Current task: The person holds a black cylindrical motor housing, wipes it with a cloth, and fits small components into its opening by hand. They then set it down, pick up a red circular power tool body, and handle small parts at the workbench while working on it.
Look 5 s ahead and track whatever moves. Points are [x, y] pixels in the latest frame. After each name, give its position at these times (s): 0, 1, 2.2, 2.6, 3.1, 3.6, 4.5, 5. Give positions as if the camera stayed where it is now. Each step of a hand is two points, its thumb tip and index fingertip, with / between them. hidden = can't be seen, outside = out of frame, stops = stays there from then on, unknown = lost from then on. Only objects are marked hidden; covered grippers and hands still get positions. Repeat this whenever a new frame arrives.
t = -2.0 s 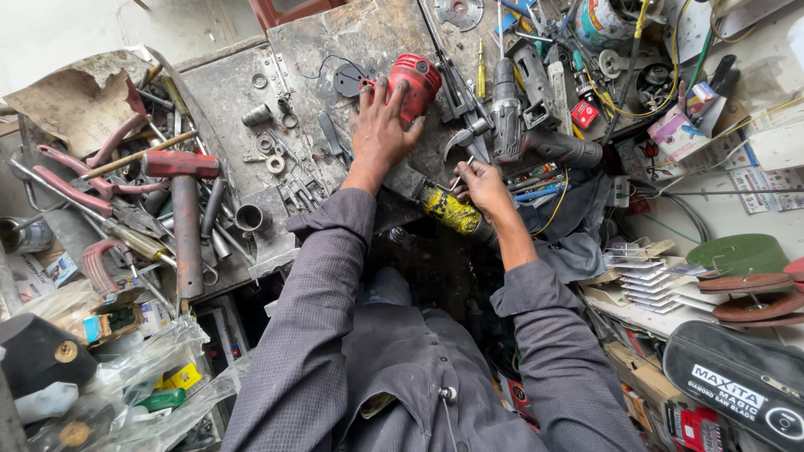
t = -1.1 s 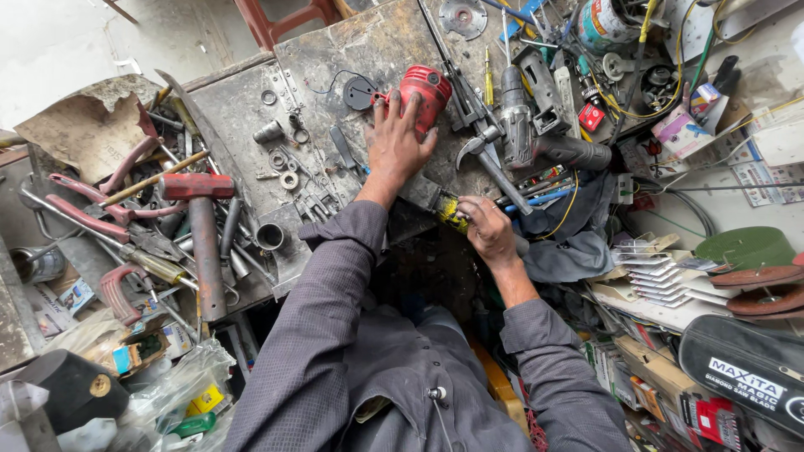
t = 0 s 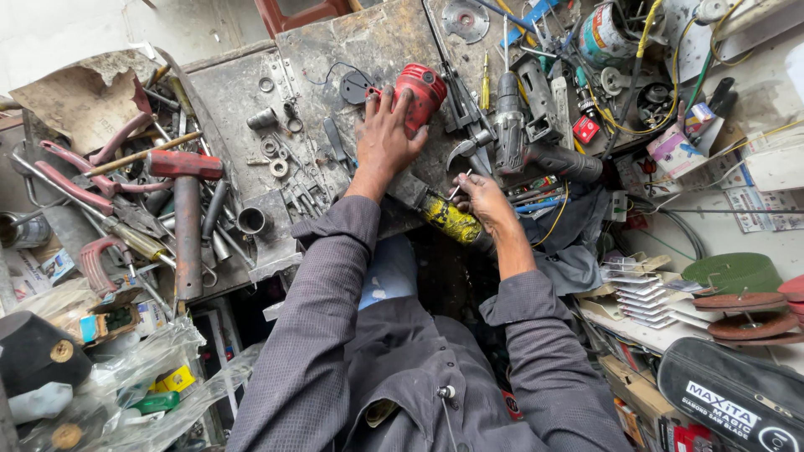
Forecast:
metal hex key: [460, 185] [454, 212] [459, 182] [458, 187] [463, 196] [446, 213] [455, 189] [468, 192]
right hand: [451, 158]/[441, 172] [448, 201]/[448, 195] [450, 151]/[439, 170] [451, 156]/[441, 171] [461, 180]/[465, 180] [459, 209]/[449, 200] [459, 142]/[443, 176] [469, 156]/[459, 170]

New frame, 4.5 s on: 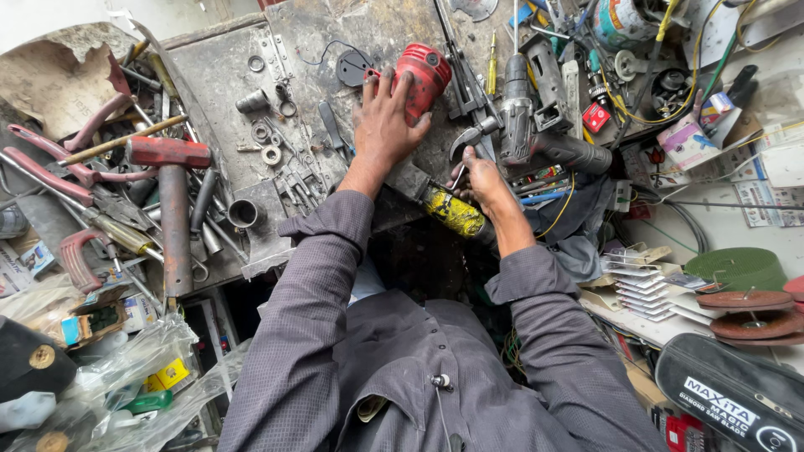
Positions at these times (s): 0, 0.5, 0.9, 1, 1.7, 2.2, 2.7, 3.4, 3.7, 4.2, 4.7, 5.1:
metal hex key: [457, 180] [472, 185] [458, 196] [456, 199] [452, 203] [459, 179] [470, 178] [460, 202] [450, 212] [455, 208] [460, 177] [455, 181]
right hand: [463, 129]/[446, 165] [474, 145]/[462, 160] [454, 183]/[455, 179] [453, 188]/[453, 184] [449, 187]/[447, 184] [460, 129]/[442, 164] [462, 145]/[453, 157] [454, 193]/[456, 187] [453, 206]/[448, 198] [452, 194]/[448, 187] [472, 126]/[460, 136] [447, 90]/[463, 59]

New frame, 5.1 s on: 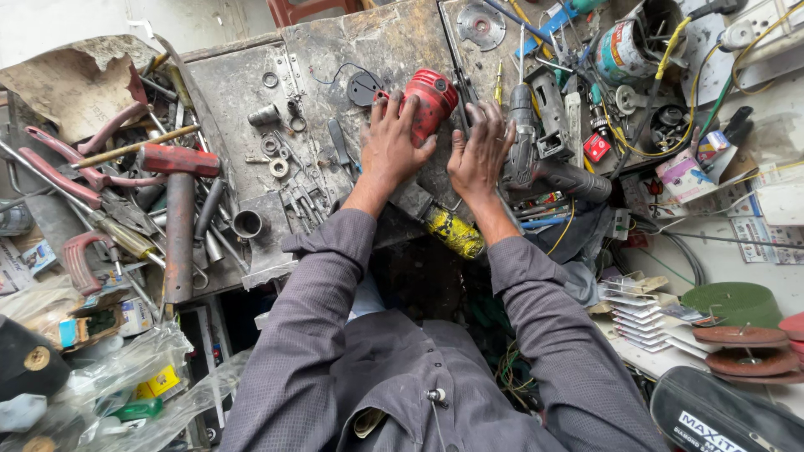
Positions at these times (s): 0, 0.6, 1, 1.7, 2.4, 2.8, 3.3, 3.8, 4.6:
metal hex key: [456, 205] [456, 205] [463, 195] [458, 228] [451, 225] [457, 207] [456, 207] [456, 207] [464, 196]
right hand: [453, 116]/[469, 87] [469, 134]/[477, 126] [449, 176]/[446, 187] [450, 217]/[456, 214] [450, 213]/[452, 207] [471, 175]/[455, 195] [443, 122]/[465, 92] [449, 115]/[475, 88] [456, 176]/[449, 191]

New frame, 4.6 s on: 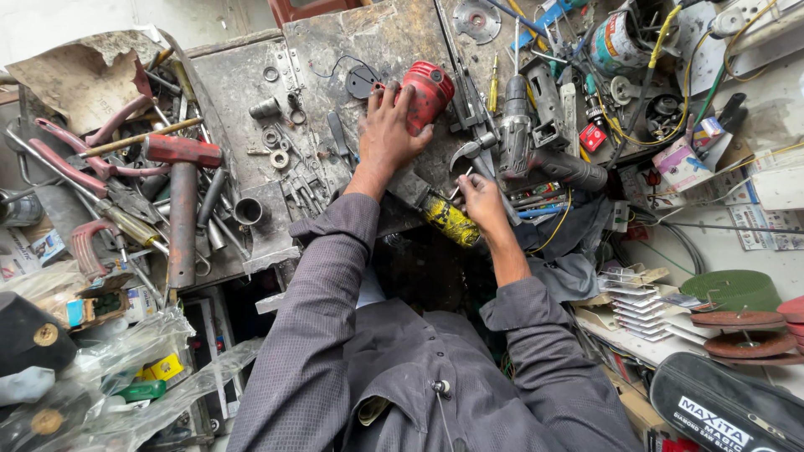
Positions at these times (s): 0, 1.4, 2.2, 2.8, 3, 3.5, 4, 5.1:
metal hex key: [461, 183] [453, 207] [455, 184] [455, 184] [459, 180] [468, 193] [455, 211] [443, 218]
right hand: [453, 164]/[447, 179] [454, 196]/[450, 195] [446, 107]/[464, 77] [467, 143]/[470, 147] [449, 170]/[456, 179] [457, 190]/[464, 189] [449, 206]/[455, 201] [453, 215]/[448, 207]

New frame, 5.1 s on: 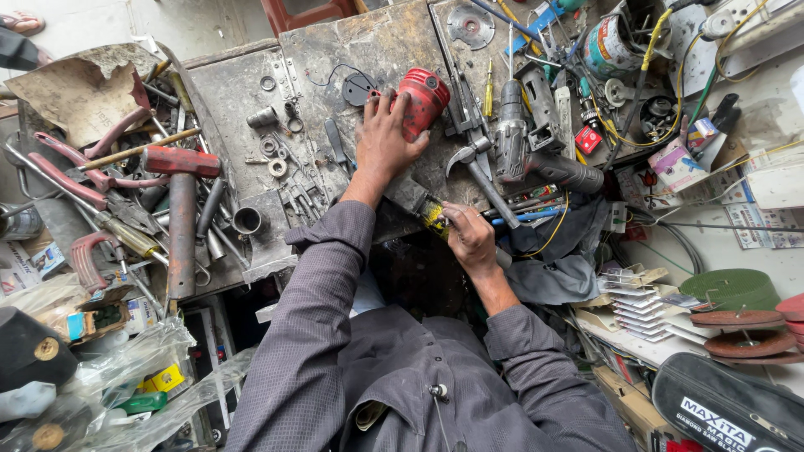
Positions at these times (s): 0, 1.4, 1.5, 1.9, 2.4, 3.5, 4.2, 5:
metal hex key: [441, 222] [453, 196] [453, 196] [453, 196] [457, 185] [449, 212] [439, 214] [454, 192]
right hand: [451, 219]/[446, 211] [445, 112]/[461, 83] [452, 112]/[467, 82] [456, 106]/[470, 89] [442, 175]/[444, 189] [443, 210]/[449, 205] [445, 216]/[443, 209] [464, 159]/[442, 187]

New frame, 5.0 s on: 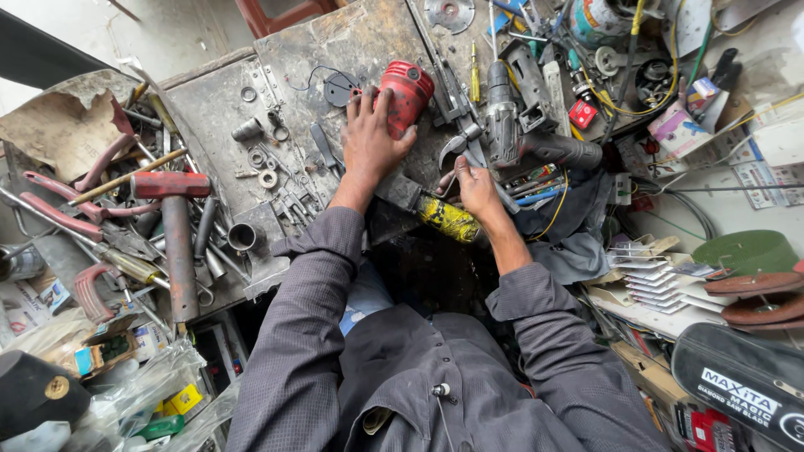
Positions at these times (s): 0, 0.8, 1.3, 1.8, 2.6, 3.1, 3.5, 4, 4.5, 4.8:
metal hex key: [450, 183] [445, 193] [450, 179] [458, 182] [442, 208] [442, 209] [445, 206] [449, 179] hidden hidden
left hand: [414, 133]/[386, 91] [416, 137]/[387, 95] [415, 130]/[387, 88] [415, 128]/[385, 84] [413, 130]/[385, 87] [415, 128]/[387, 86] [418, 127]/[387, 81] [418, 126]/[385, 74] [417, 129]/[388, 84] [413, 136]/[385, 94]
right hand: [456, 148]/[437, 179] [438, 97]/[454, 68] [448, 160]/[457, 165] [453, 170]/[453, 170] [448, 206]/[447, 203] [446, 204]/[445, 200] [444, 194]/[442, 188] [454, 140]/[435, 174] [433, 115]/[443, 92] [436, 115]/[446, 85]

